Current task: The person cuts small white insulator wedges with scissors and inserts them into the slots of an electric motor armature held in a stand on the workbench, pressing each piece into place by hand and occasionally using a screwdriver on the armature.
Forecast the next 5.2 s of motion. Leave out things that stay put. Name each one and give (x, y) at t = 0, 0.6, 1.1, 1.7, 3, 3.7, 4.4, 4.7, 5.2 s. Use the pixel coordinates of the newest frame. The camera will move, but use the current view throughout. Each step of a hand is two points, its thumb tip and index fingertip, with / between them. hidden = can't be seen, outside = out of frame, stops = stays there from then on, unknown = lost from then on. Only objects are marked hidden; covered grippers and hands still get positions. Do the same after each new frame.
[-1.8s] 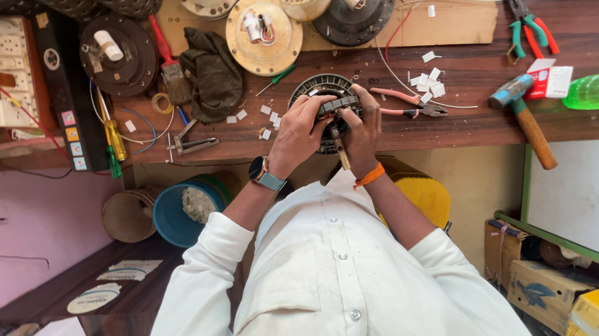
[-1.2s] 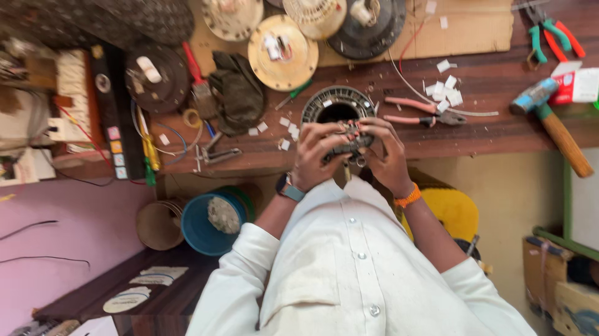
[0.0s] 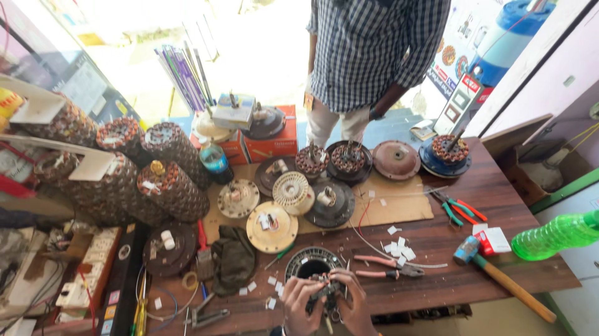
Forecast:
motor armature with copper windings and shaft: (324, 287) (323, 293) (323, 293) (323, 293) (328, 291) (329, 290) (331, 288) (332, 289) (323, 274)
green-handled screwdriver: (280, 256) (280, 256) (280, 256) (331, 326) (377, 277) (364, 282) (356, 281) (360, 283) (395, 282)
left hand: (321, 297)/(320, 285) (243, 287)/(244, 289) (266, 265)/(265, 259) (301, 328)/(300, 316) (335, 301)/(330, 286) (344, 298)/(331, 276) (342, 297)/(335, 280) (341, 298)/(336, 281) (323, 279)/(322, 259)
right hand: (337, 295)/(332, 276) (371, 297)/(366, 289) (384, 318)/(376, 312) (348, 333)/(340, 302) (373, 280)/(397, 248) (362, 285)/(379, 267) (350, 284)/(359, 271) (362, 285)/(368, 276) (390, 288)/(397, 283)

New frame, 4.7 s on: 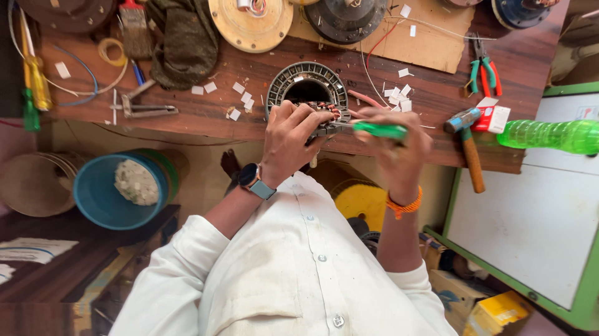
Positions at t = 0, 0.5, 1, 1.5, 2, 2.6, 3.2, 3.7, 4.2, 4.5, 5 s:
motor armature with copper windings and shaft: (321, 119) (316, 98) (312, 94) (310, 93) (313, 96) (320, 111) (315, 97) (314, 105) (315, 103) (313, 105) (314, 99)
green-handled screwdriver: (369, 128) (395, 133) (338, 117) (332, 106) (341, 106) (370, 136) (384, 135) (353, 112) (361, 103) (352, 102) (358, 105)
left hand: (329, 133)/(334, 114) (315, 106)/(324, 81) (314, 99)/(321, 70) (312, 98)/(318, 71) (314, 106)/(324, 78) (317, 123)/(334, 95) (318, 105)/(325, 83) (315, 113)/(324, 91) (317, 113)/(324, 89) stops
right hand: (369, 130)/(382, 122) (385, 136)/(395, 134) (335, 120)/(340, 101) (332, 112)/(332, 94) (350, 114)/(339, 95) (359, 153)/(367, 129) (369, 142)/(379, 127) (347, 115)/(369, 89) (354, 108)/(368, 87) (344, 108)/(354, 79) (352, 108)/(359, 96)

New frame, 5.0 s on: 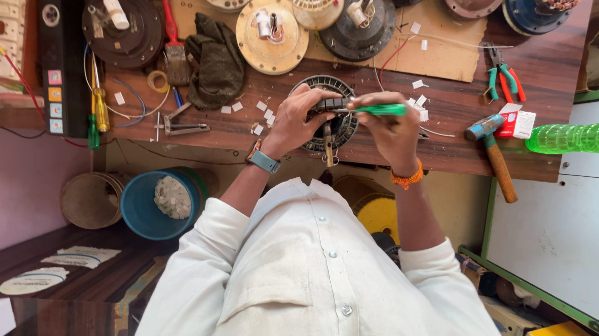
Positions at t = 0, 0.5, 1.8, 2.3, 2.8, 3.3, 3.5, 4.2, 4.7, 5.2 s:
green-handled screwdriver: (369, 110) (370, 110) hidden hidden hidden hidden hidden hidden (343, 97) (343, 97)
steel scissors: (334, 154) (334, 154) (334, 154) (326, 147) (350, 155) (380, 134) (348, 121) (346, 133) (307, 134) (334, 105)
small white insulator piece: (258, 130) (258, 130) (258, 130) (251, 131) (257, 125) (272, 125) (284, 141) (286, 151) (274, 137) (296, 126)
left hand: (333, 117)/(338, 95) (332, 119)/(338, 96) (243, 117)/(243, 110) (257, 130)/(255, 117) (257, 122)/(254, 115) (265, 127)/(263, 122) (276, 141)/(276, 135) (281, 154)/(282, 150) (279, 141)/(278, 136) (294, 126)/(296, 122)
right hand: (362, 112)/(368, 101) (363, 111)/(371, 102) (340, 151)/(339, 143) (313, 159)/(309, 143) (339, 163)/(354, 148) (315, 157)/(321, 134) (293, 139)/(300, 127) (285, 153)/(290, 142) (283, 142)/(286, 135) (302, 127)/(306, 118)

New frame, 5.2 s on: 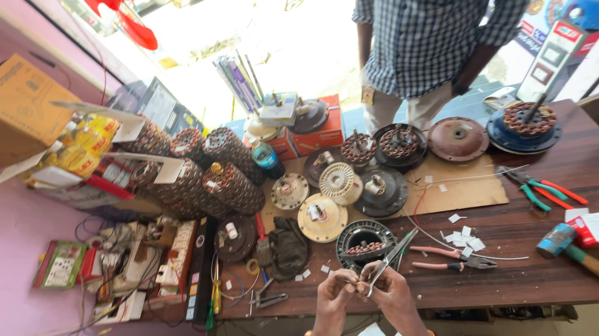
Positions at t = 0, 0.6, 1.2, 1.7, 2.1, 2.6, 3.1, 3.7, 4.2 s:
steel scissors: (388, 259) (477, 269) (471, 282) (352, 308) (350, 316) (356, 309) (367, 312) (374, 277) (370, 294)
small white insulator piece: (355, 285) (357, 266) (330, 275) (319, 285) (328, 286) (335, 282) (335, 280) (333, 307) (338, 314)
left hand: (351, 284)/(352, 281) (355, 262)/(356, 257) (331, 277)/(335, 266) (316, 283)/(321, 280) (326, 282)/(330, 283) (333, 278)/(336, 280) (331, 276)/(335, 277) (337, 311)/(334, 305) (338, 315)/(338, 311)
right hand: (359, 284)/(362, 276) (449, 281)/(452, 272) (439, 300)/(445, 285) outside/(340, 327) outside outside outside (341, 310)/(346, 291) (341, 319)/(347, 307)

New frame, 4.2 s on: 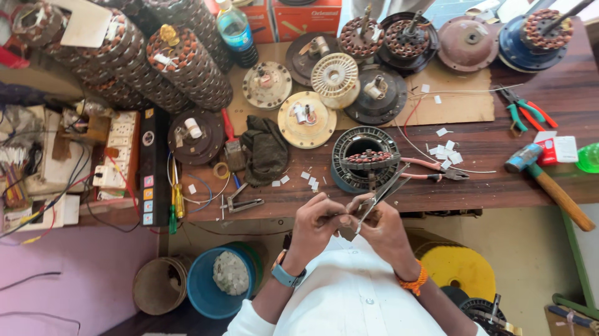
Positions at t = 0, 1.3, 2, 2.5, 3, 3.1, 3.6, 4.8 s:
steel scissors: (379, 197) (351, 213) (359, 218) (374, 198) (355, 214) (355, 214) (357, 218) (391, 203)
small white insulator piece: (344, 216) (339, 191) (341, 188) (331, 169) (334, 179) (336, 183) (339, 183) (333, 196)
left hand: (345, 217)/(345, 213) (334, 188)/(336, 188) (337, 183)/(339, 184) (327, 175)/(328, 174) (329, 179)/(331, 172) (331, 182)/(332, 176) (333, 182)/(335, 179) (327, 198)/(327, 195)
right hand: (346, 220)/(352, 209) (363, 265)/(344, 242) (369, 258)/(351, 241) (368, 246)/(359, 221) (365, 262)/(347, 231) (365, 264)/(348, 236) (366, 265)/(350, 241) (387, 218)/(391, 211)

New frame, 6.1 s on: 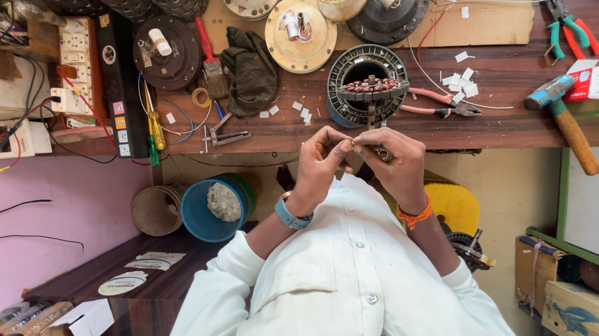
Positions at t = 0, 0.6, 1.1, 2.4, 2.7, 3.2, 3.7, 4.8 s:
motor armature with copper windings and shaft: (373, 91) (373, 91) (373, 91) (373, 91) (373, 91) (373, 91) (375, 81) (361, 81)
small white insulator piece: (353, 142) (348, 134) (345, 136) (345, 153) (346, 152) (353, 159) (399, 121) (400, 94)
left hand: (348, 141)/(350, 143) (348, 140)/(349, 129) (343, 137)/(349, 127) (342, 152)/(342, 145) (342, 154)/(342, 145) (353, 162)/(347, 156) (369, 129)/(370, 85) (362, 87)/(366, 61)
right hand: (358, 145)/(360, 139) (357, 133)/(355, 131) (350, 136)/(353, 126) (348, 152)/(351, 148) (348, 156)/(353, 148) (360, 158)/(358, 160) (403, 120)/(395, 113) (403, 90)/(405, 87)

